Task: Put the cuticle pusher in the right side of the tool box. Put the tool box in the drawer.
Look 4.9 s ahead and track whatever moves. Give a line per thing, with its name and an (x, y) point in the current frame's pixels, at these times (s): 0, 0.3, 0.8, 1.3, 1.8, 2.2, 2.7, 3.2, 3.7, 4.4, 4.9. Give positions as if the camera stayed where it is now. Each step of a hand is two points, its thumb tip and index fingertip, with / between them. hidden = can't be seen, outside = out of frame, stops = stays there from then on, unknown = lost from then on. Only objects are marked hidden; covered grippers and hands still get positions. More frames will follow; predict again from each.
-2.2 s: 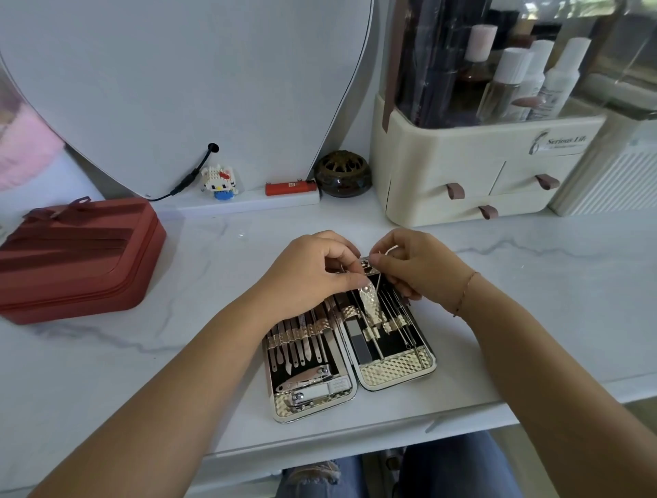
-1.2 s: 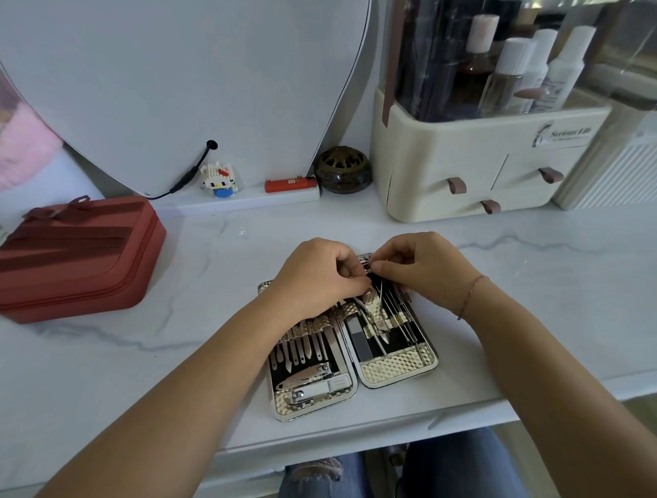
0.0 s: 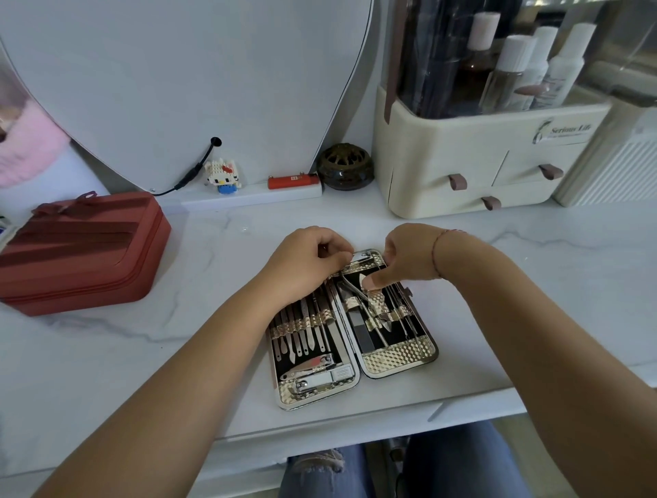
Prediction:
gold manicure tool box: (351, 330) (351, 330) (351, 330) (351, 330) (351, 330) (351, 330) (351, 330) (351, 330) (351, 330) (344, 322) (370, 321)
left hand: (352, 253)/(356, 251) (352, 252)/(356, 251) (354, 246)/(355, 249) (352, 244)/(355, 250) (351, 244)/(356, 251) (351, 244)/(355, 251) (352, 244)/(355, 250) (352, 244)/(355, 249) (314, 219)/(318, 230) (248, 276)/(290, 275) (400, 356)/(384, 293)
right hand: (359, 283)/(394, 270) (356, 284)/(406, 274) (404, 338)/(408, 285) (401, 324)/(415, 286) (404, 326)/(413, 286) (388, 348)/(395, 264) (372, 342)/(384, 263) (399, 327)/(395, 263) (398, 316)/(399, 268) (428, 299)/(408, 301) (421, 299)/(406, 287)

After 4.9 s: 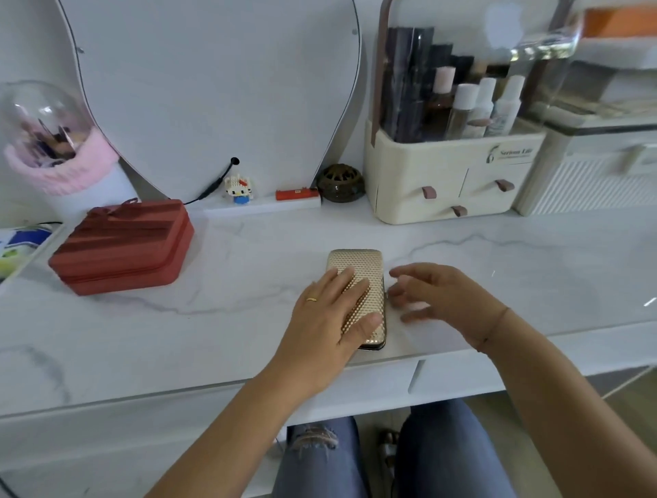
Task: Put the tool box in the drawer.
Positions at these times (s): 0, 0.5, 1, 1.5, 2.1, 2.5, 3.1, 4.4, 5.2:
gold manicure tool box: (356, 296) (355, 298) (356, 299) (353, 298) (353, 298) (353, 298) (353, 298) (356, 299) outside
white vanity drawer: (595, 354) (595, 354) (595, 354) (595, 354) (632, 355) (652, 375) outside outside outside
left hand: (376, 313)/(368, 275) (374, 315)/(369, 278) (378, 322)/(367, 279) (476, 369)/(455, 332) (477, 370)/(458, 331) (503, 383)/(462, 332) (615, 474)/(548, 468) (360, 287)/(340, 269) outside/(594, 339)
right hand: (396, 278)/(386, 272) (387, 300)/(366, 280) (388, 302)/(367, 281) (556, 392)/(539, 388) (556, 370)/(510, 368) (593, 409)/(537, 403) outside (386, 286)/(392, 291) outside

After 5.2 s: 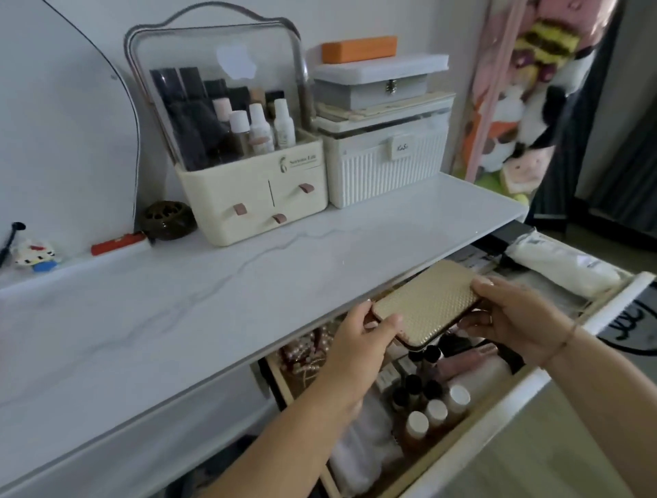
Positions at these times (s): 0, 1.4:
left hand: (409, 308)/(377, 293) (458, 416)/(419, 337)
right hand: (466, 281)/(457, 283) (491, 397)/(478, 314)

